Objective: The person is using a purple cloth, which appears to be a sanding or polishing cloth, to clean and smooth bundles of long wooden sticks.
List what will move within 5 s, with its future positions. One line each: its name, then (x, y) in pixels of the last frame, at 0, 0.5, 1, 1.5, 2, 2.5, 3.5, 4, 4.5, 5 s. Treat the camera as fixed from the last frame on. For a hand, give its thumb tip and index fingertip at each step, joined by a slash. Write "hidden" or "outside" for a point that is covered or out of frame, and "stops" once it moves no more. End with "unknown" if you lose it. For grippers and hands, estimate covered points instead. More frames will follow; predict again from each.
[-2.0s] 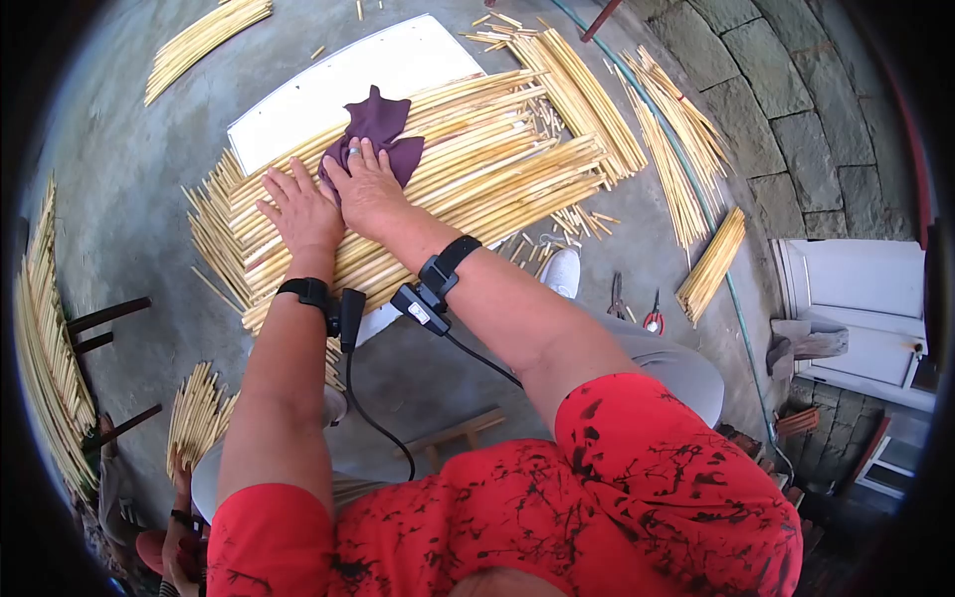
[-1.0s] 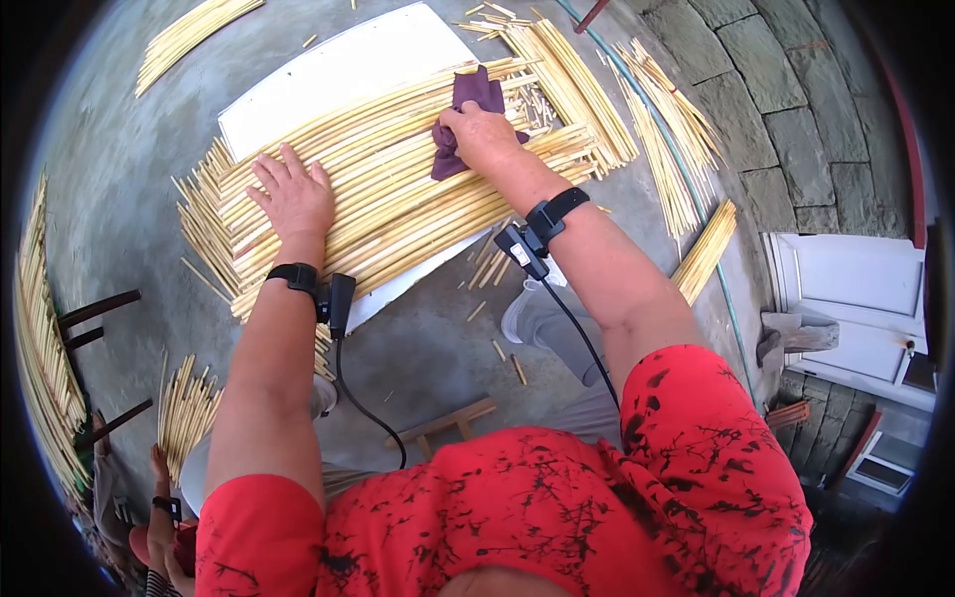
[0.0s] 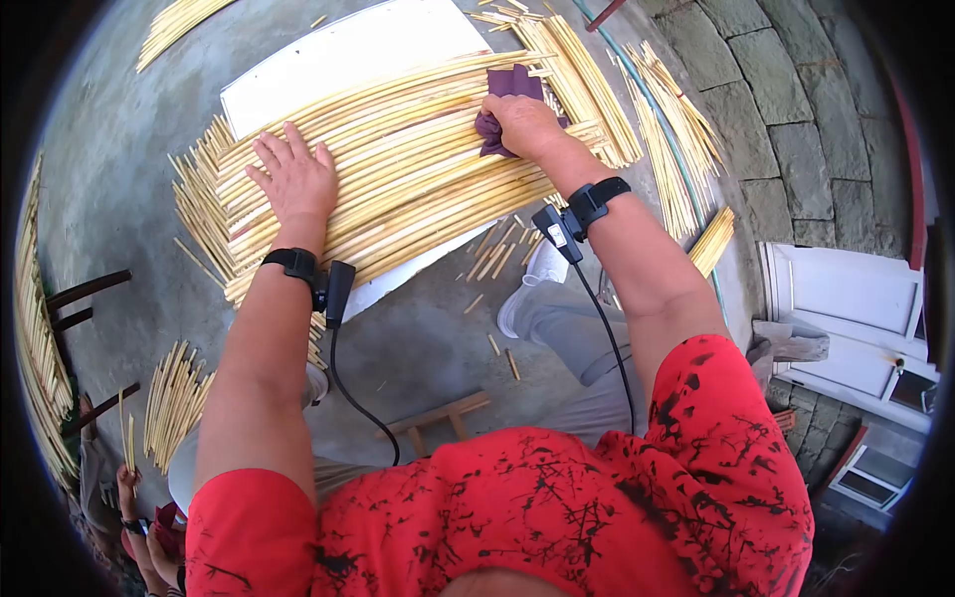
purple cloth: (512, 106) (465, 120) (377, 158) (482, 53) (328, 90) (474, 67) (372, 117) (505, 74) (398, 101) (406, 117)
right hand: (496, 116)/(487, 111) (453, 130)/(445, 124) (354, 178)/(337, 156) (469, 53)/(476, 35) (303, 122)/(294, 99) (441, 74)/(445, 44) (347, 143)/(342, 127) (487, 83)/(480, 73) (384, 129)/(376, 115) (385, 149)/(377, 137)

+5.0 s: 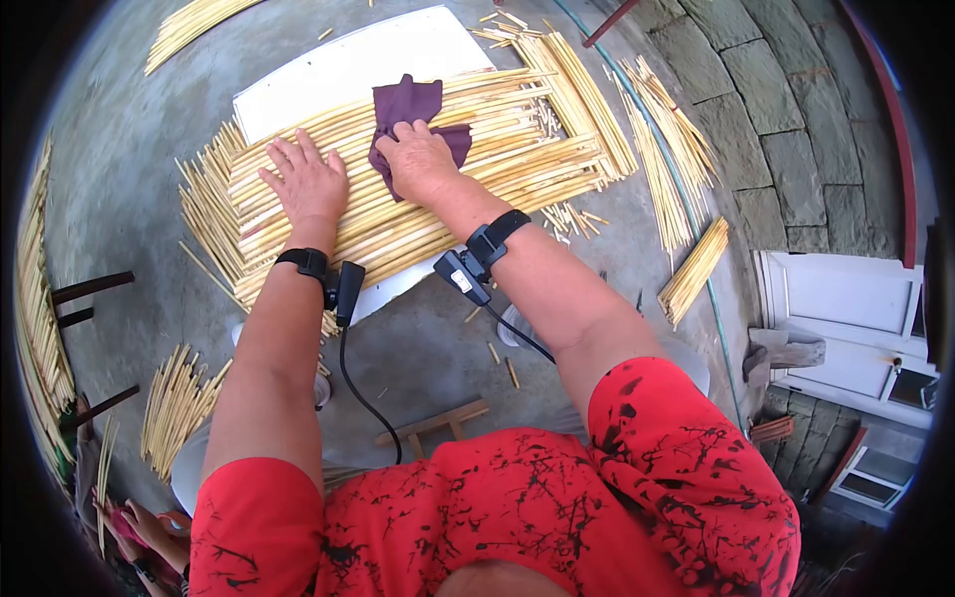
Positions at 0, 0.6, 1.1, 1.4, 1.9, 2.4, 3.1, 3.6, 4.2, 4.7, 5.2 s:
purple cloth: (415, 128) (566, 106) (644, 198) (640, 214) (540, 257) (656, 171) (678, 170) (673, 166) (655, 174) (605, 166) (377, 212)
bundle of long wooden sticks: (414, 172) (415, 172) (423, 162) (433, 224) (433, 224) (407, 174) (407, 173) (404, 154) (413, 199) (405, 200) (414, 197)
right hand: (394, 158)/(387, 147) (568, 99)/(565, 79) (728, 194)/(698, 145) (702, 186)/(674, 158) (511, 294)/(549, 172) (666, 162)/(669, 139) (691, 160)/(692, 140) (681, 157)/(684, 130) (671, 168)/(679, 141) (615, 148)/(626, 119) (394, 206)/(381, 186)

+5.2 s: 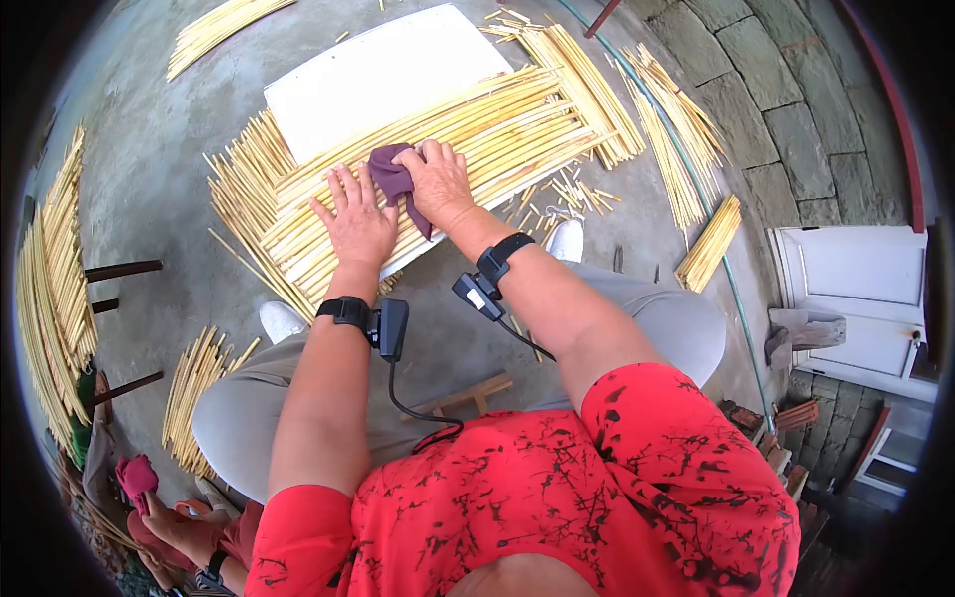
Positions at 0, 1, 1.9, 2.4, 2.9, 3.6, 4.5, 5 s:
purple cloth: (400, 179) (515, 130) (402, 196) (469, 162) (546, 141) (420, 224) (415, 186) (459, 172)
bundle of long wooden sticks: (433, 164) (430, 160) (441, 155) (440, 156) (435, 166) (427, 181) (398, 184) (394, 190)
right hand: (416, 173)/(403, 155) (515, 118)/(525, 99) (416, 187)/(411, 173) (484, 148)/(486, 142) (559, 128)/(564, 114) (428, 214)/(425, 194) (418, 176)/(427, 149) (458, 152)/(464, 134)

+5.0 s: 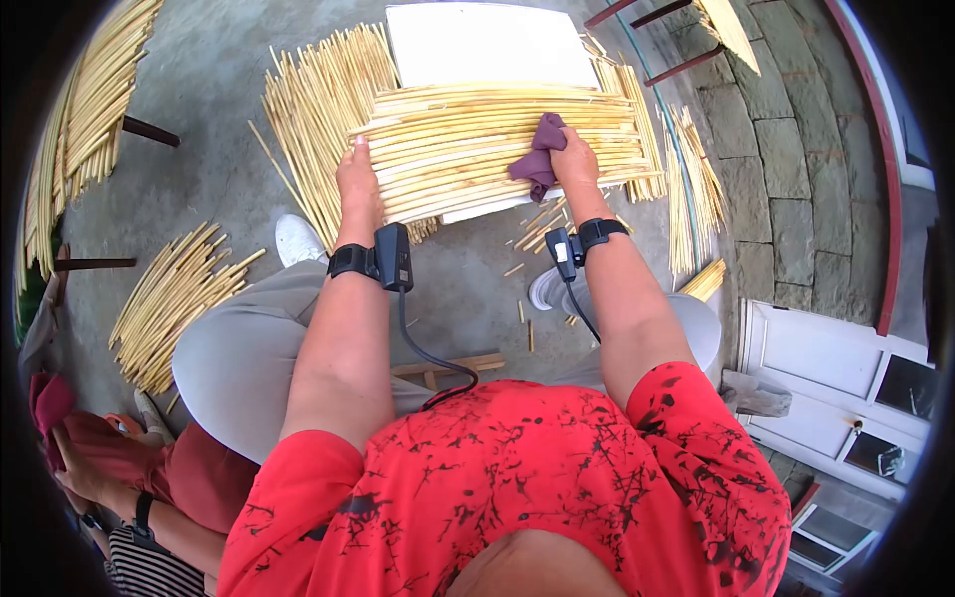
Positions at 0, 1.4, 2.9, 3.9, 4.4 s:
purple cloth: (540, 155) (559, 172) (562, 189) (748, 204) (739, 194)
bundle of long wooden sticks: (495, 146) (513, 151) (512, 142) (543, 138) (536, 133)
left hand: (358, 134)/(376, 138) (361, 132)/(379, 136) (362, 124)/(362, 138) (473, 180)/(478, 158) (455, 126)/(456, 105)
right hand: (548, 139)/(556, 126) (566, 168)/(576, 150) (566, 169)/(562, 157) (766, 196)/(755, 183) (754, 186)/(745, 173)

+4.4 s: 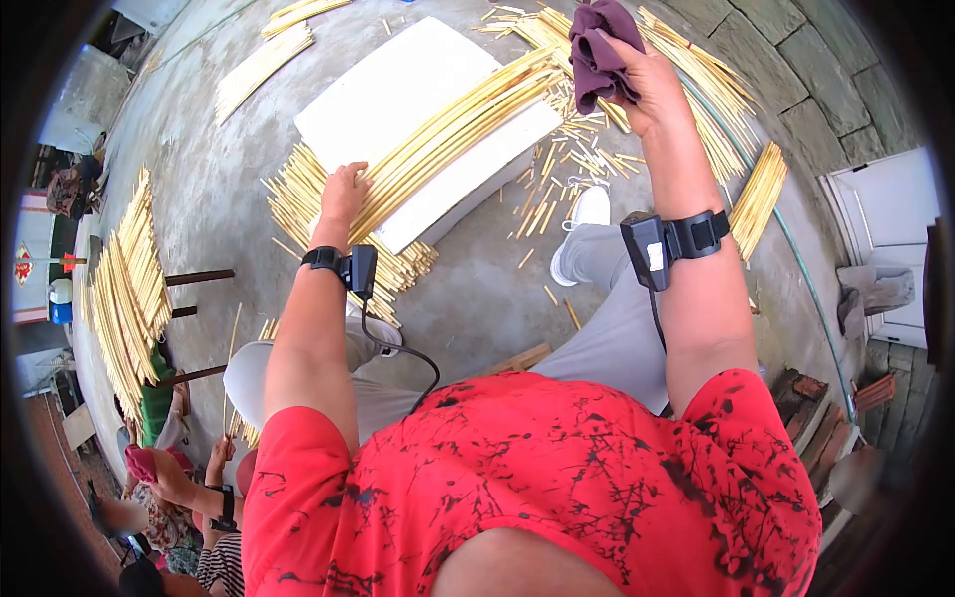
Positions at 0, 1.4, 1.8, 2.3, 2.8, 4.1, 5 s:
purple cloth: (601, 52) (450, 125) (360, 190) (430, 142) (520, 97) (414, 188) (340, 228)
bundle of long wooden sticks: (443, 137) (397, 166) (400, 162) (401, 166) (406, 155) (403, 153) (379, 170)
left hand: (370, 178)/(364, 162) (401, 212)/(348, 177) (368, 200)/(344, 178) (399, 213)/(344, 178) (400, 218)/(344, 178) (392, 219)/(345, 175) (308, 219)/(325, 217)
right hand: (598, 29)/(594, 25) (446, 105)/(439, 96) (361, 185)/(355, 172) (431, 133)/(431, 117) (518, 85)/(521, 65) (401, 181)/(400, 174) (342, 233)/(338, 209)

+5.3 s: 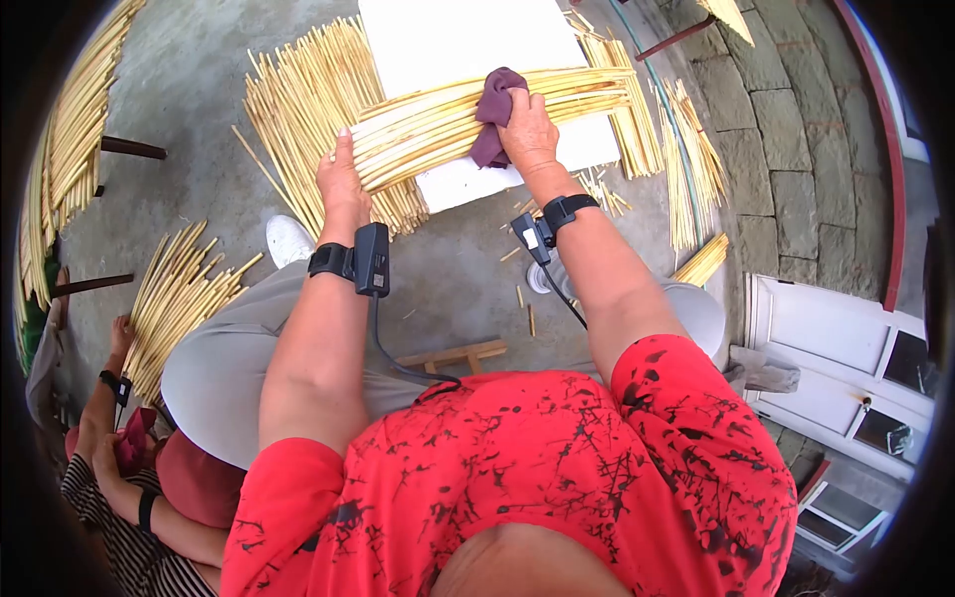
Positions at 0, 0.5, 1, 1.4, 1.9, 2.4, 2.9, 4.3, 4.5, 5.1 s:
purple cloth: (497, 115) (439, 137) (604, 160) (613, 175) (646, 185) (680, 185) (646, 267) (760, 191) (806, 165) (528, 111)
bundle of long wooden sticks: (477, 119) (492, 114) (506, 114) (506, 114) (506, 114) (506, 114) (506, 114) (552, 125) (540, 122) (513, 118)
left hand: (343, 125)/(351, 135) (349, 125)/(354, 134) (325, 116)/(293, 130) (601, 189)/(585, 99) (600, 118)/(604, 126) (738, 128)/(726, 127) (653, 253)/(634, 219) (472, 159)/(461, 106) (466, 149)/(456, 99) (466, 172)/(457, 100)
right hand: (492, 116)/(509, 91) (449, 136)/(447, 118) (634, 123)/(577, 119) (678, 142)/(615, 119) (699, 177)/(675, 163) (675, 198)/(649, 193) (708, 196)/(675, 199) (793, 188)/(780, 169) (856, 160)/(838, 134) (485, 111)/(515, 93)

